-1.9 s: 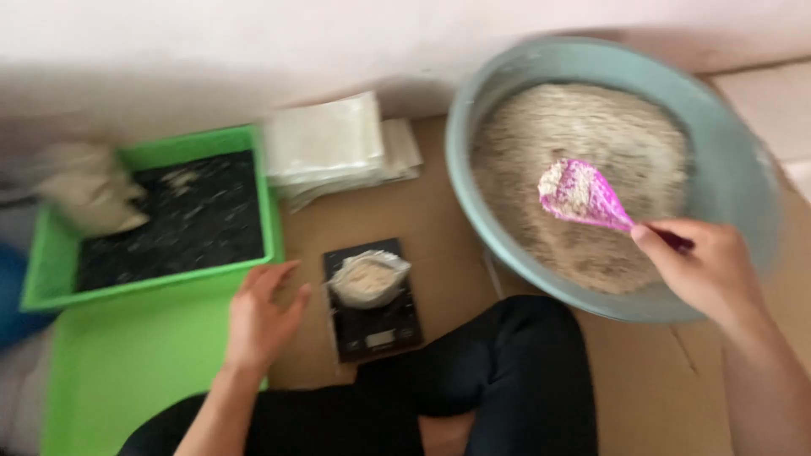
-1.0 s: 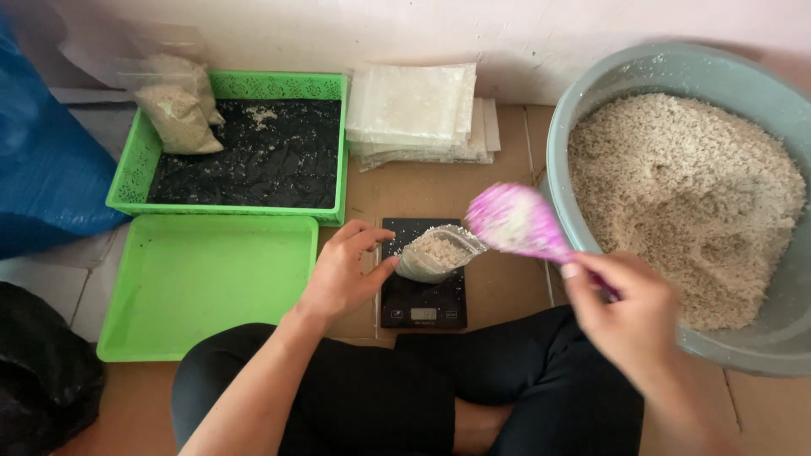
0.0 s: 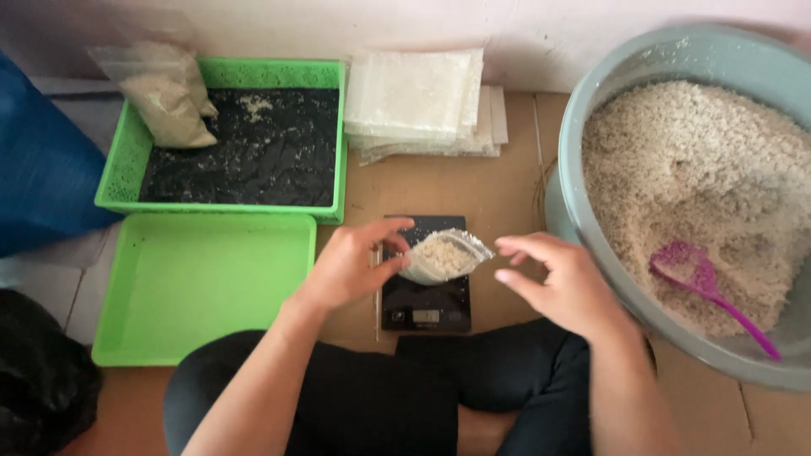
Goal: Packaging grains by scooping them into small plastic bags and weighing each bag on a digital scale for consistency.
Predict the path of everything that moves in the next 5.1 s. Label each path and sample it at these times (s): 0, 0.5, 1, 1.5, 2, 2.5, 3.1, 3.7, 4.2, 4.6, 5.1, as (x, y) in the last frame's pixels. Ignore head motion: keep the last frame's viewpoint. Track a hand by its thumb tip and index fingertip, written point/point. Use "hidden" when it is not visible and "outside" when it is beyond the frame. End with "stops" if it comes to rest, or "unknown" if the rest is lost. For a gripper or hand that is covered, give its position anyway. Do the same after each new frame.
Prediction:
small zip bag of grains: (444, 256) (442, 257) (429, 256) (435, 249) (428, 246) (437, 253) (436, 258) (431, 262) stops
left hand: (402, 264)/(414, 224) (397, 261)/(407, 221) (391, 255)/(400, 219) (392, 253)/(400, 214) (395, 244)/(401, 209) (390, 253)/(402, 215) (434, 280)/(441, 211) (433, 267)/(446, 224) (406, 265)/(421, 208) (401, 266)/(420, 207) (397, 261)/(416, 208)
right hand: (504, 275)/(496, 247) (487, 255)/(487, 252) (480, 250)/(475, 252) (485, 248)/(482, 251) (477, 237)/(473, 241) (486, 252)/(485, 251) (442, 278)/(445, 237) (441, 264)/(439, 256) (451, 258)/(450, 254) (453, 254)/(454, 249) (455, 251)/(456, 247)

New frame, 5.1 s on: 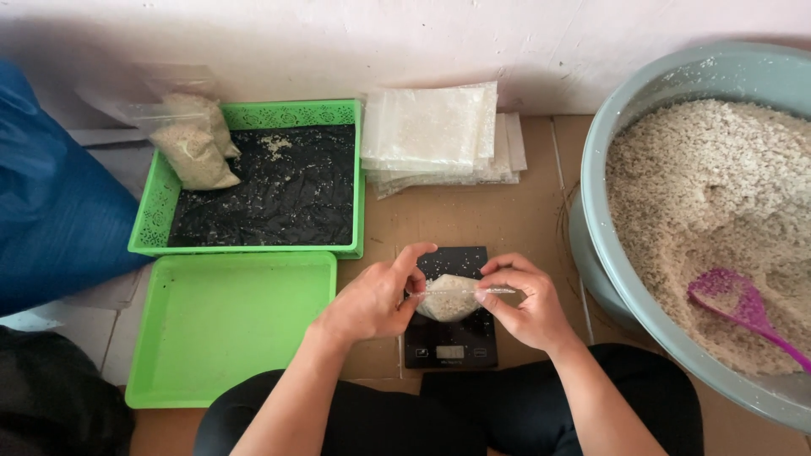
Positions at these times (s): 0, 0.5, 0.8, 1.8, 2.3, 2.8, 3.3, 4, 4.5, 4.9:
left hand: (417, 304)/(435, 249) (411, 301)/(427, 246) (411, 300)/(430, 246) (419, 290)/(432, 253) (426, 296)/(439, 253) (427, 301)/(444, 253) (433, 297)/(447, 258) (440, 304)/(455, 261) (447, 309)/(461, 263) (445, 302)/(457, 265)
right hand: (476, 293)/(477, 288) (478, 291)/(479, 283) (478, 291)/(480, 283) (477, 288)/(478, 283) (477, 289)/(478, 284) (477, 293)/(478, 286) (471, 299)/(470, 285) (464, 303)/(464, 294) (454, 304)/(460, 299) (469, 302)/(473, 289)

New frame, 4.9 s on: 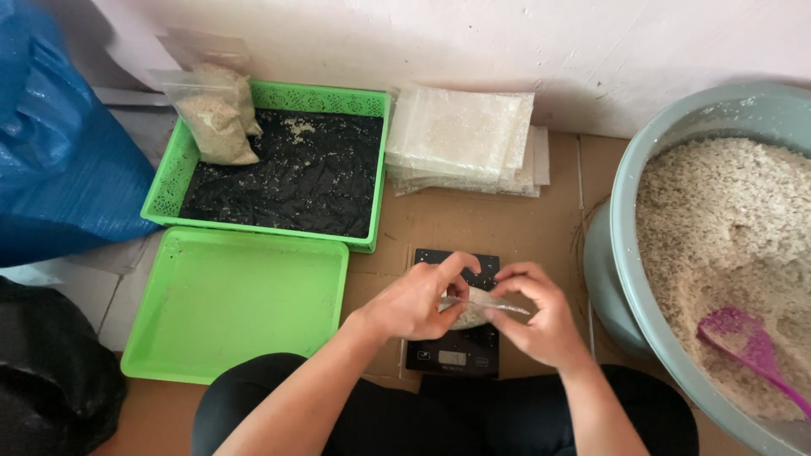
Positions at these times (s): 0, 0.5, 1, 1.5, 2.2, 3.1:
left hand: (460, 308)/(478, 273) (459, 309)/(475, 276) (460, 305)/(477, 272) (462, 310)/(485, 270) (430, 297)/(458, 254) (462, 300)/(457, 310)
right hand: (484, 311)/(490, 298) (496, 312)/(500, 306) (506, 303)/(511, 301) (496, 306)/(498, 304) (512, 302)/(514, 301) (510, 330)/(511, 311)

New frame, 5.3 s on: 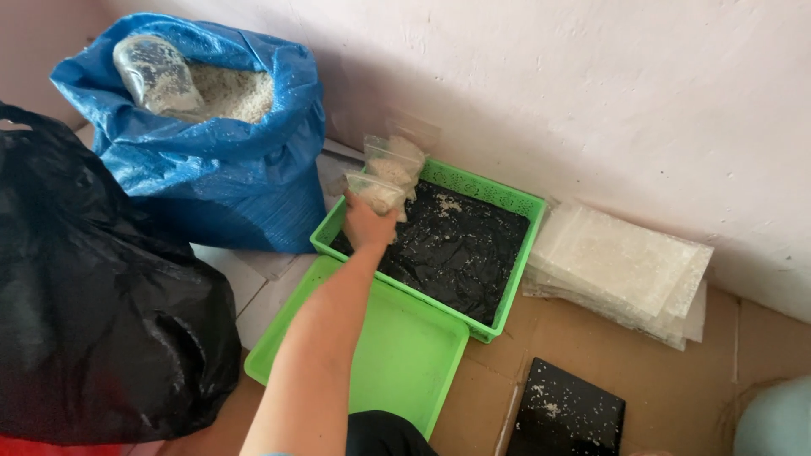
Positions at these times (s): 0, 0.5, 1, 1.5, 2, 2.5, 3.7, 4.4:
clear small zip bag: hidden hidden hidden hidden (615, 252) (659, 302) (658, 450) outside
left hand: (394, 212)/(347, 192) (409, 221)/(356, 208) (429, 232)/(391, 201) (601, 279)/(561, 267) (582, 261)/(568, 260) (616, 307)/(617, 293) outside/(602, 384) outside/(641, 415)

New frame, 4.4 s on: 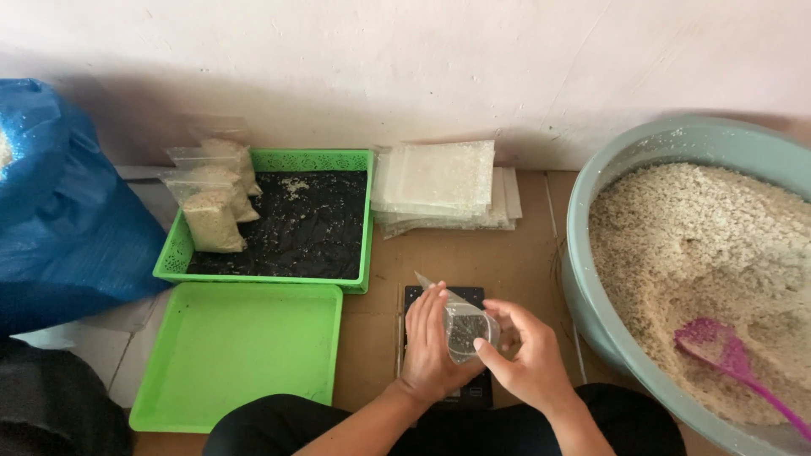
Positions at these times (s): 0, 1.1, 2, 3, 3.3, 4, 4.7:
purple plastic scoop: (730, 362) (730, 362) (730, 362) (727, 346) (793, 356) (744, 320) (805, 298)
clear small zip bag: (464, 327) (466, 334) (463, 285) (686, 286) (684, 283) (691, 284) (698, 284)
left hand: (486, 345)/(446, 295) (483, 367)/(454, 296) (481, 320)/(455, 243) (678, 334)/(676, 245) (678, 331)/(669, 245) (686, 333)/(669, 242) (701, 334)/(669, 220)
right hand: (477, 341)/(482, 305) (490, 338)/(489, 325) (559, 326)/(557, 314) (747, 368)/(744, 395) outside/(805, 408) (782, 334)/(780, 374) outside

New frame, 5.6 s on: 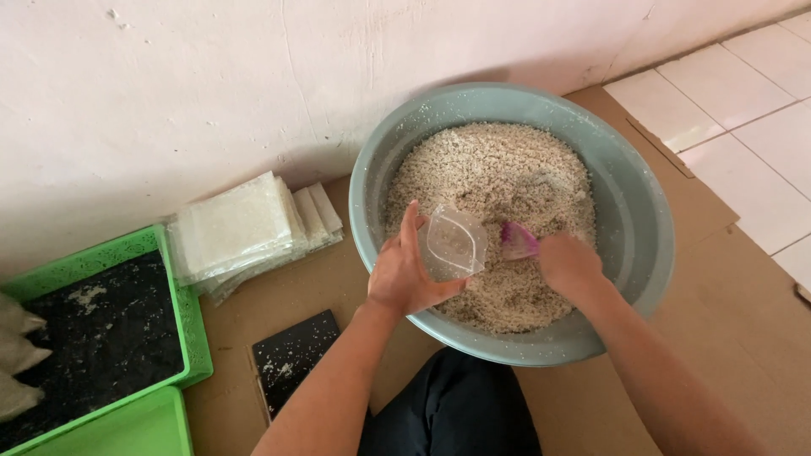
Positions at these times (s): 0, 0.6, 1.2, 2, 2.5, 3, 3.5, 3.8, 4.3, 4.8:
purple plastic scoop: (525, 243) (527, 246) (515, 224) (577, 257) (504, 311) (504, 288) (556, 236) (509, 229) (559, 217) (506, 266)
right hand: (546, 253)/(551, 270) (553, 250)/(558, 272) (555, 248)/(554, 271) (621, 287)/(627, 311) (512, 297)/(538, 324) (525, 282)/(542, 306) (593, 258)/(588, 264) (539, 248)/(539, 256) (592, 239)/(599, 248) (528, 266)/(544, 290)

